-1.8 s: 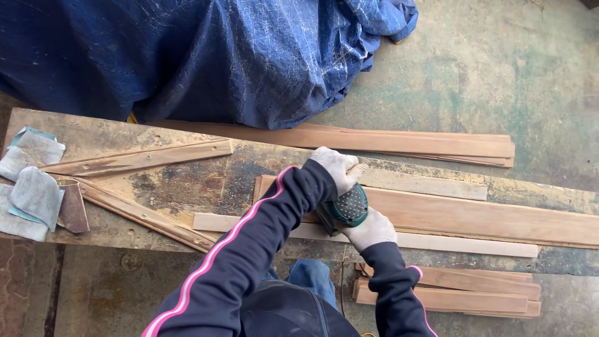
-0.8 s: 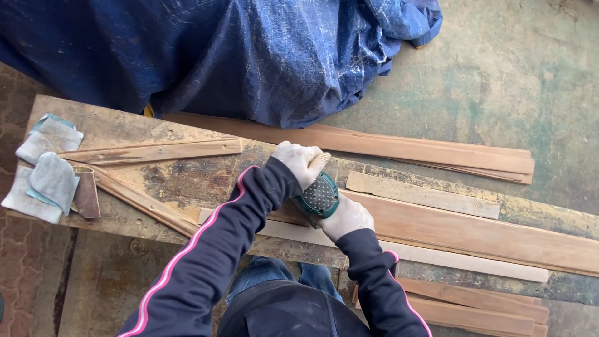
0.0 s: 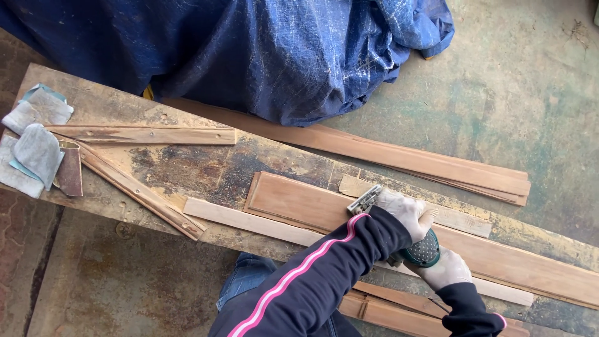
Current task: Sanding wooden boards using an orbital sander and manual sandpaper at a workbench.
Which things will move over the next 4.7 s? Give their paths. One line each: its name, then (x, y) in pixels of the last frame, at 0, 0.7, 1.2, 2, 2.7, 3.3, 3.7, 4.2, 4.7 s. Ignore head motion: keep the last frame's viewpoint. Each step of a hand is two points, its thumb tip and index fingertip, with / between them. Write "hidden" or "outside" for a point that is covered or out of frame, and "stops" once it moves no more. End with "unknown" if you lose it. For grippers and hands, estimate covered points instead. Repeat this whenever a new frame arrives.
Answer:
teal orbital sander: (410, 240) (283, 192) (335, 220) (294, 193) (294, 180) (288, 217) (285, 199) (269, 193) (262, 203)
left hand: (430, 213)/(419, 213) (280, 154)/(279, 157) (350, 185)/(342, 186) (307, 152)/(302, 158) (311, 138)/(302, 147) (302, 183)/(294, 189) (299, 160)/(292, 171) (276, 157)/(272, 164) (266, 167)/(265, 168)
right hand: (404, 260)/(420, 257) (289, 212)/(309, 200) (329, 240)/(351, 236) (286, 214)/(308, 205) (289, 200)/(309, 196) (279, 238)/(302, 233) (280, 221)/(302, 214) (264, 214)/(287, 206) (271, 221)/(287, 206)

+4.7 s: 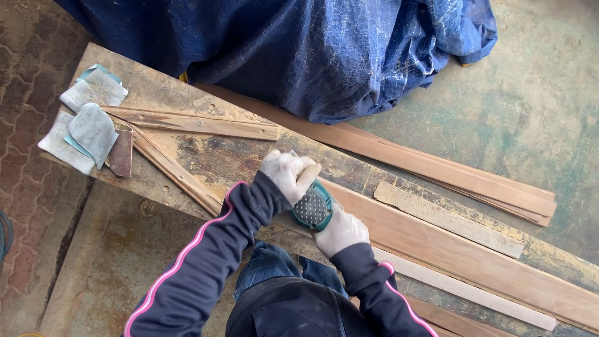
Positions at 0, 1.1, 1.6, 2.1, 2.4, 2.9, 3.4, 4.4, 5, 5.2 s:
teal orbital sander: (307, 202) (397, 229) (323, 188) (401, 226) (446, 255) (393, 235) (351, 221) (356, 198) (396, 221) (428, 249)
left hand: (318, 168)/(314, 168) (415, 200)/(400, 199) (327, 152)/(322, 155) (419, 193)/(405, 194) (471, 233)/(456, 229) (409, 206)/(398, 202) (356, 187)/(348, 191) (350, 163)/(341, 174) (402, 189)/(387, 193) (447, 227)/(428, 224)
right hand: (313, 221)/(328, 207) (395, 250)/(413, 248) (328, 207)/(345, 198) (395, 244)/(415, 244) (437, 275)/(453, 271) (394, 252)/(412, 250) (354, 241)/(376, 233) (369, 216)/(384, 203) (399, 240)/(419, 235) (430, 271)/(452, 269)

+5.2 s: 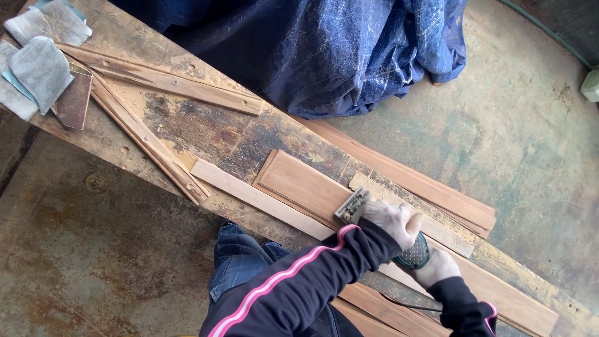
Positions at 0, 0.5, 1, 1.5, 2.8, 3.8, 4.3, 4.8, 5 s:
teal orbital sander: (401, 242) (364, 235) (317, 209) (392, 243) (383, 252) (381, 254) (391, 257) (424, 284) (404, 275)
left hand: (422, 216)/(404, 214) (379, 209)/(365, 209) (320, 175)/(319, 174) (408, 215)/(399, 213) (395, 223)/(381, 222) (392, 228)/(379, 228) (402, 228)/(387, 231) (444, 270)/(432, 265) (423, 257)/(409, 247)
right hand: (399, 264)/(418, 265) (374, 255)/(381, 245) (331, 233)/(332, 223) (400, 263)/(397, 256) (381, 267)/(396, 256) (379, 266)/(395, 257) (389, 272)/(406, 260) (421, 295)/(437, 290) (405, 286)/(415, 274)

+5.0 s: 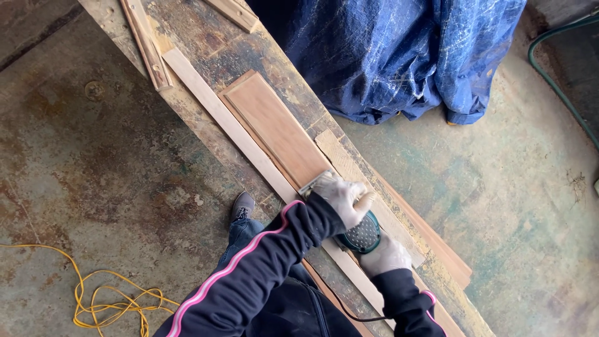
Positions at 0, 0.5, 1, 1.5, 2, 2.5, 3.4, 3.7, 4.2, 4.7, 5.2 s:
teal orbital sander: (354, 226) (342, 206) (364, 230) (352, 195) (450, 287) outside outside (460, 325) (413, 275) (360, 205) (423, 279)
left hand: (374, 195)/(365, 191) (358, 172)/(347, 170) (384, 203)/(378, 200) (368, 170)/(368, 167) (476, 278)/(463, 268) outside/(538, 336) outside/(509, 335) (496, 319)/(473, 310) (442, 260)/(422, 253) (375, 180)/(366, 181) (446, 263)/(428, 259)
right hand: (354, 245)/(370, 242) (343, 227)/(358, 220) (363, 249)/(375, 246) (354, 226)/(356, 221) (447, 310)/(446, 303) outside outside outside/(457, 335) (413, 296)/(418, 287) (369, 234)/(370, 228) (425, 301)/(425, 296)

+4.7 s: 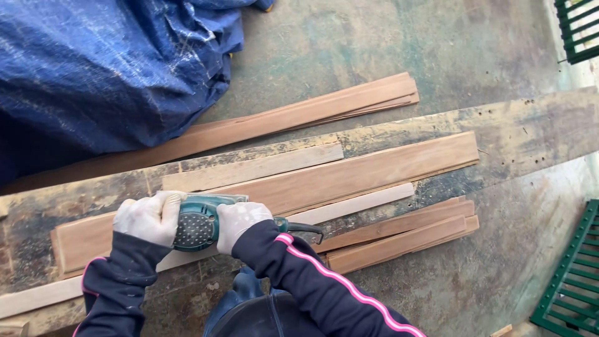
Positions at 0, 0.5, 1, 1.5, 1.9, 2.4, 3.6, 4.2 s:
teal orbital sander: (195, 223) (316, 191) (380, 183) (258, 214) (169, 234) (315, 202) (359, 202) (310, 204)
left hand: (179, 197)/(183, 199) (311, 166)/(303, 174) (379, 158)/(365, 166) (238, 189)/(237, 194) (144, 207)/(153, 207) (309, 178)/(301, 183) (230, 244)/(203, 224) (207, 241)/(176, 226)
right hand: (226, 230)/(228, 221) (335, 199)/(337, 192) (390, 196)/(391, 184) (277, 221)/(281, 203) (205, 235)/(207, 227) (328, 208)/(330, 197) (384, 217)/(388, 208) (342, 216)/(341, 206)

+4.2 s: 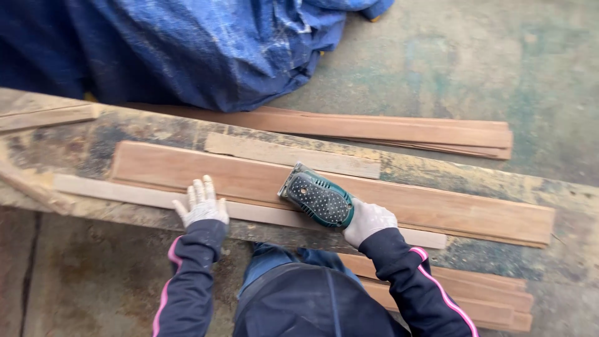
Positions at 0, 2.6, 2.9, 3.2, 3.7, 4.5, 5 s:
gray and blue sanding pad: hidden outside outside outside (96, 310) (80, 180) (95, 181)
folded brown sandpaper: hidden (31, 156) (31, 156) (27, 170) (21, 189) (276, 221) (185, 204)
left hand: (224, 199)/(205, 176) (17, 157)/(3, 143) outside outside (73, 325)/(86, 313) (95, 203)/(82, 191) (118, 200)/(105, 175)
right hand: (346, 222)/(350, 212) (257, 280)/(265, 259) (151, 271)/(160, 249) (34, 231)/(27, 204) outside (249, 233)/(234, 209) (181, 212)/(156, 188)

